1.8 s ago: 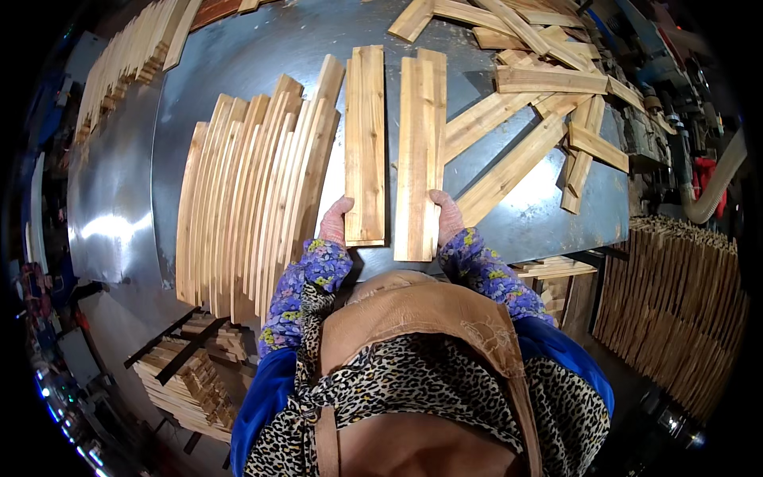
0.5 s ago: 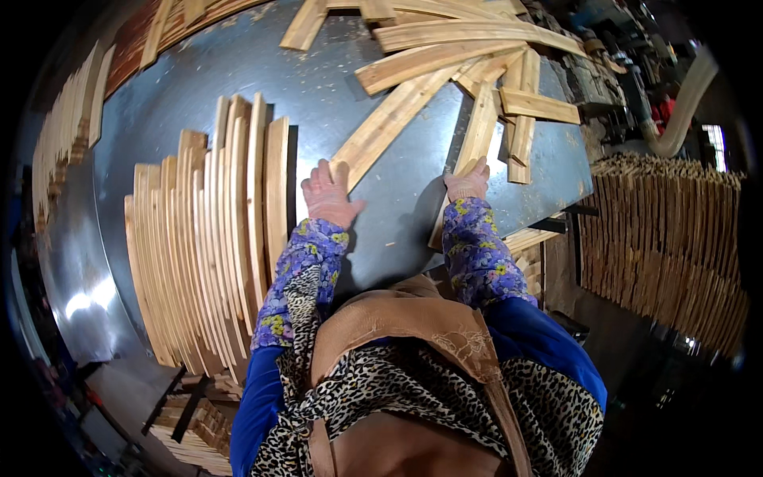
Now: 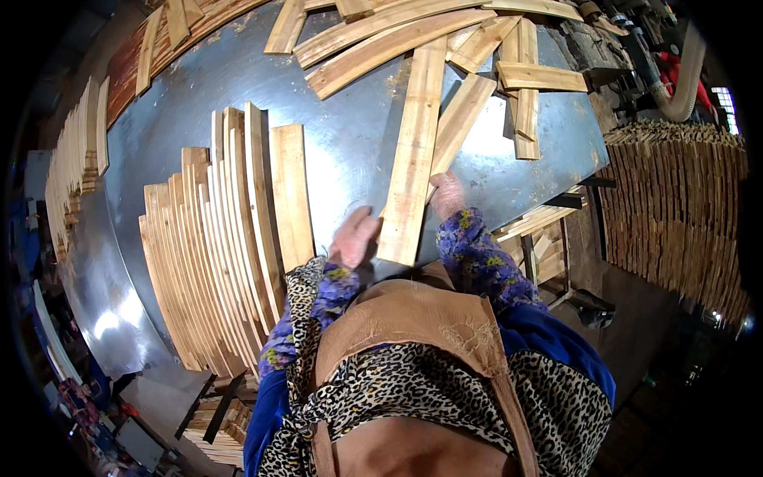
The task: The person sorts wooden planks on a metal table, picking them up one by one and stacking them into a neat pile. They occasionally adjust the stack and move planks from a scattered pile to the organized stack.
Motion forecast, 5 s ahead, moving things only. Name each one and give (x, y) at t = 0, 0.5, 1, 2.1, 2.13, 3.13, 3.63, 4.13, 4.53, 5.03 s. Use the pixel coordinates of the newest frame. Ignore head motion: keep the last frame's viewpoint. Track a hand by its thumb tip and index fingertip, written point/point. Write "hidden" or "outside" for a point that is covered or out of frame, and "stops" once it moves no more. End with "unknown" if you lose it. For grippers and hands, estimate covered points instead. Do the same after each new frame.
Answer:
large bundle of wooden planks: (212, 250) (212, 250) (187, 314) (269, 263) (268, 263) (112, 237) (265, 273) (278, 254) (256, 225) (241, 214)
small stack of pale planks: (292, 197) (303, 196) (308, 209) hidden hidden hidden hidden hidden hidden hidden
long pale plank: (415, 149) (456, 166) (361, 187) hidden hidden hidden hidden hidden hidden hidden
pale wooden plank: (457, 129) (443, 171) (341, 191) hidden hidden hidden hidden hidden hidden hidden
left hand: (376, 221)/(370, 214) (342, 286)/(333, 261) (256, 277)/(239, 267) (243, 273)/(258, 253) (246, 274)/(260, 254) (124, 292)/(112, 263) (252, 279)/(243, 266) (265, 291)/(257, 282) (232, 265)/(222, 267) (322, 259)/(282, 248)
right hand: (429, 175)/(425, 161) (472, 215)/(472, 202) (367, 215)/(370, 181) (345, 136)/(344, 145) (343, 139)/(345, 148) outside (342, 169)/(336, 173) (381, 210)/(378, 200) (340, 237)/(349, 216) (258, 110)/(265, 99)

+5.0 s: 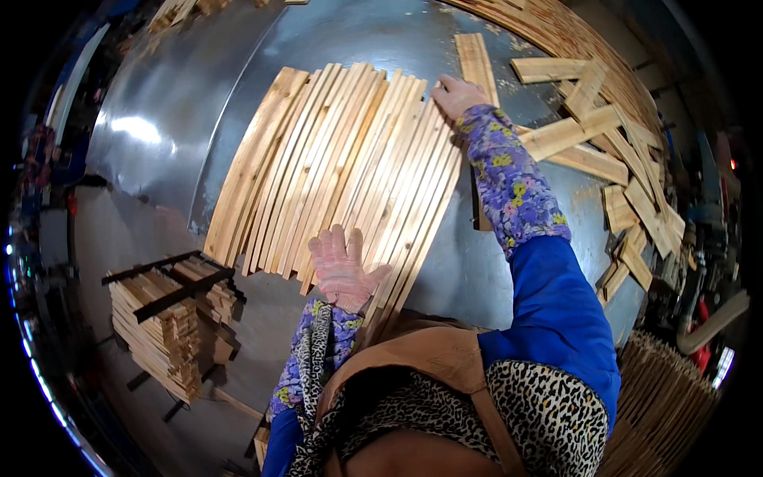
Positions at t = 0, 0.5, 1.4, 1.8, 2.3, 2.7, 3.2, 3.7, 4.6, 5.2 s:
large bundle of wooden planks: (358, 179) (354, 181) (354, 181) (354, 181) (354, 181) (354, 181) (354, 181) (344, 187) (307, 155) (232, 121)
few overlapping planks: (248, 161) (248, 161) (248, 161) (248, 161) (248, 161) (248, 161) (248, 161) (248, 161) (225, 133) (185, 96)
wide tan plank: hidden (370, 135) (266, 163) (266, 163) (266, 163) (266, 163) (266, 163) (266, 163) hidden hidden
short wooden plank: hidden hidden hidden hidden (400, 78) outside outside hidden hidden hidden
left hand: (384, 268)/(359, 231) (290, 233)/(284, 221) (360, 251)/(342, 230) (365, 248)/(340, 223) (381, 189)/(372, 181) (380, 262)/(368, 247) (340, 239)/(316, 218) (330, 231)/(316, 218) (225, 180)/(219, 169) (169, 140)/(166, 131)
right hand: (438, 90)/(447, 83) (490, 72)/(481, 75) (400, 74)/(415, 69) (397, 75)/(413, 76) (410, 137)/(405, 140) outside/(499, 5) (385, 73)/(397, 63) (381, 76)/(385, 73) (352, 203)/(394, 178) (262, 166)/(297, 145)

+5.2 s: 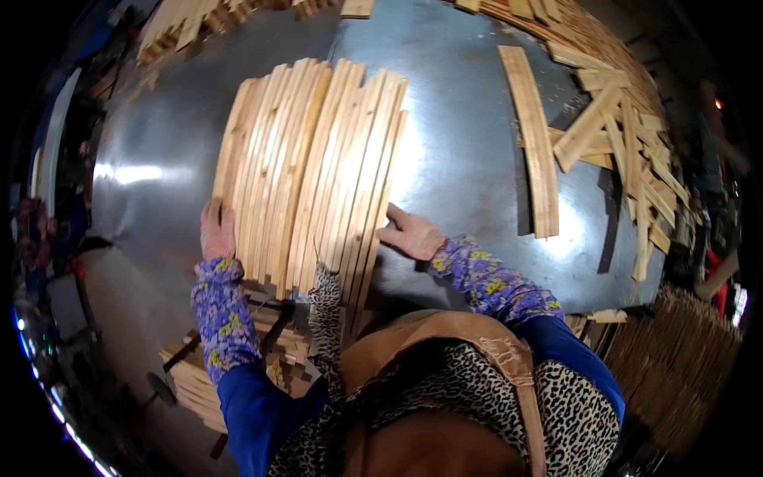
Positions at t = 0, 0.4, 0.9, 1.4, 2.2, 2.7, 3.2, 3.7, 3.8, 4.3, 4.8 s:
long tan plank: (533, 141) (524, 128) (514, 98) (552, 88) (494, 175) (470, 193) (409, 179) hidden hidden hidden hidden
tan wooden plank: hidden (386, 157) (396, 173) (396, 173) (396, 173) (396, 195) hidden hidden hidden hidden hidden
pale wooden plank: (587, 123) (587, 123) (576, 112) (598, 107) (533, 189) (497, 211) hidden hidden hidden hidden hidden
knotty wooden plank: hidden hidden (597, 161) (582, 149) (530, 199) (489, 200) hidden hidden hidden hidden hidden
light wooden plank: hidden hidden hidden hidden (538, 76) (538, 76) (538, 76) (535, 80) (532, 83) (419, 173) (419, 173)
brownish wooden plank: hidden hidden (561, 81) (561, 81) (561, 81) (561, 81) (561, 81) (551, 83) (554, 87) (522, 140) (467, 170)
long wooden plank: hidden hidden (562, 194) (562, 194) (562, 194) (562, 194) (562, 194) (562, 194) (562, 194) (562, 194) (533, 191)
left hand: (227, 212)/(216, 201) (404, 191)/(383, 167) (498, 176)/(484, 166) (536, 146)/(526, 103) (482, 240)/(485, 233) (425, 295)/(414, 280) (440, 231)/(436, 217) (510, 103)/(504, 75) (514, 107)/(503, 82) (507, 202)/(492, 195) (444, 216)/(460, 222)
right hand: (383, 229)/(401, 197) (525, 213)/(544, 192) (539, 134)/(537, 136) (566, 177)/(585, 155) (515, 263)/(509, 237) (461, 264)/(478, 233) (405, 295)/(405, 256) (536, 101)/(535, 108) (544, 107)/(538, 105) (514, 228)/(515, 211) (540, 234)/(540, 215)

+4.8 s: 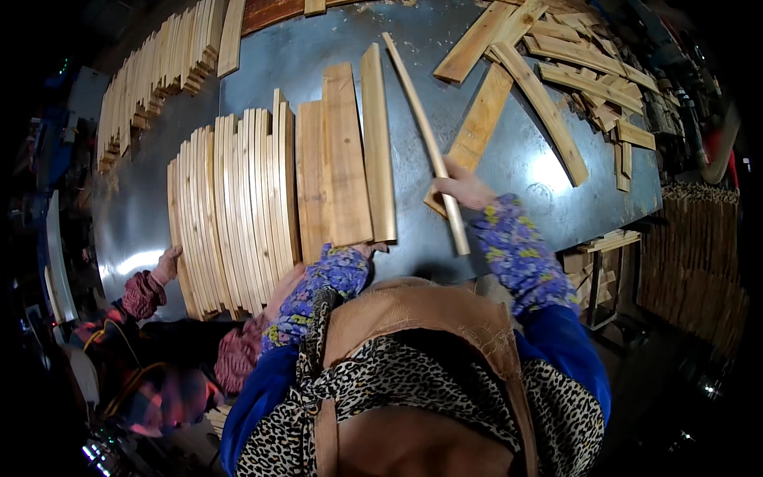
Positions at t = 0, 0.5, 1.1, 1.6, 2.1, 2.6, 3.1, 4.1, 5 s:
light wooden plank: (312, 179) (384, 173) (272, 220) (264, 188) (264, 188) (264, 188) (264, 188) hidden hidden
brownish wooden plank: (346, 155) (353, 152) (272, 214) (273, 201) (273, 201) (273, 201) (273, 201) (273, 201) hidden
long wooden plank: (429, 143) (389, 145) hidden hidden hidden hidden hidden hidden hidden
smooth wooden plank: (544, 110) (544, 110) (544, 110) (504, 85) (501, 107) (485, 142) (370, 161) (304, 170) hidden
tan wooden plank: (472, 42) (472, 42) (472, 42) (472, 42) (460, 12) (372, 50) (346, 171) (292, 177) hidden
plank with dark knot: hidden hidden (459, 24) (459, 24) (459, 24) (459, 24) (459, 24) (347, 61) (205, 198)
reddish wooden plank: hidden hidden hidden (535, 29) (535, 29) (535, 29) (535, 29) (535, 29) (405, 121)
pale knotty plank: hidden hidden hidden (577, 65) (577, 65) (577, 65) (577, 65) (392, 42) (434, 65)
left hand: (331, 207)/(358, 206) (346, 237)/(337, 217) (327, 292)/(308, 272) (385, 162)/(366, 139) (427, 64)/(407, 43) (373, 115)/(364, 113) (360, 225)/(371, 228) (360, 115)/(332, 97) (285, 232)/(237, 252)
right hand: (432, 185)/(439, 164) (375, 199)/(387, 187) (310, 290)/(303, 261) (535, 134)/(542, 108) (532, 169)/(539, 143) (530, 199)/(525, 171) (374, 186)/(376, 181) (420, 94)/(429, 66) (439, 170)/(453, 137)

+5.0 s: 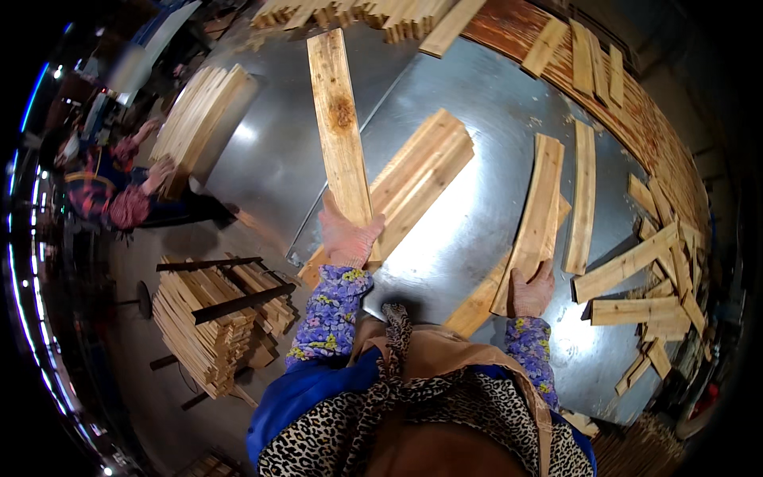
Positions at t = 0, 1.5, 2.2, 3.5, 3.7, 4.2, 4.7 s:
plank with dark knot: (340, 129) (289, 190) stops
reddish wooden plank: (533, 221) (552, 229) (539, 249) (452, 231) (447, 226) (403, 228) hidden
pale knotty plank: (582, 197) (598, 222) (586, 226) (473, 221) (467, 219) (431, 224) (453, 225)
pinkish wooden plank: hidden (382, 195) (382, 195) (382, 195) (382, 195) (384, 187) (278, 205)
left hand: (379, 216)/(325, 192) (526, 246)/(518, 238) (526, 287)/(515, 276) (427, 295)/(420, 266) (430, 297)/(414, 257) (344, 271)/(320, 233) (366, 236)/(364, 195)
right hand: (518, 273)/(548, 259) (551, 269)/(553, 262) (552, 275)/(555, 275) (458, 234)/(473, 217) (451, 235)/(468, 221) (427, 223)/(454, 213) (474, 250)/(471, 218)

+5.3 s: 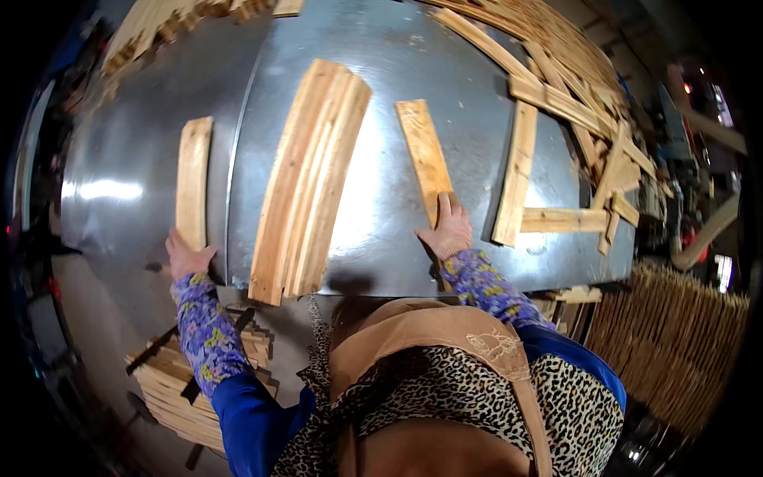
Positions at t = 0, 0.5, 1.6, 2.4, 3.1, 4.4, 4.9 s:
orange-tinted plank: (427, 167) (338, 181) (339, 171) (339, 171) (339, 171) hidden hidden
plank with dark knot: (192, 185) (179, 178) (183, 224) stops
pale knotty plank: (193, 181) (179, 173) (182, 220) stops
long knotty plank: (516, 171) (516, 171) (441, 187) (399, 212) (345, 202) (318, 170) (318, 170)
yellowish wooden plank: (563, 221) (563, 221) (512, 190) (350, 177) (350, 177) hidden hidden
golden wooden plank: hidden hidden (386, 67) (386, 67) (475, 80) (383, 57) (399, 168)
brown knotty plank: hidden hidden (514, 108) (514, 108) (482, 144) (447, 104) (421, 163)
left hand: (208, 249)/(171, 227) (186, 218)/(155, 204) (436, 199)/(452, 197) (379, 278)/(376, 271) (348, 320)/(331, 316) (433, 101)/(407, 73) (423, 224)/(408, 198)
right hand: (423, 228)/(447, 194) (341, 224)/(345, 194) (501, 189)/(509, 178) (439, 162)/(445, 150) (496, 201)/(501, 200) (473, 94)/(468, 95) (437, 153)/(424, 157)

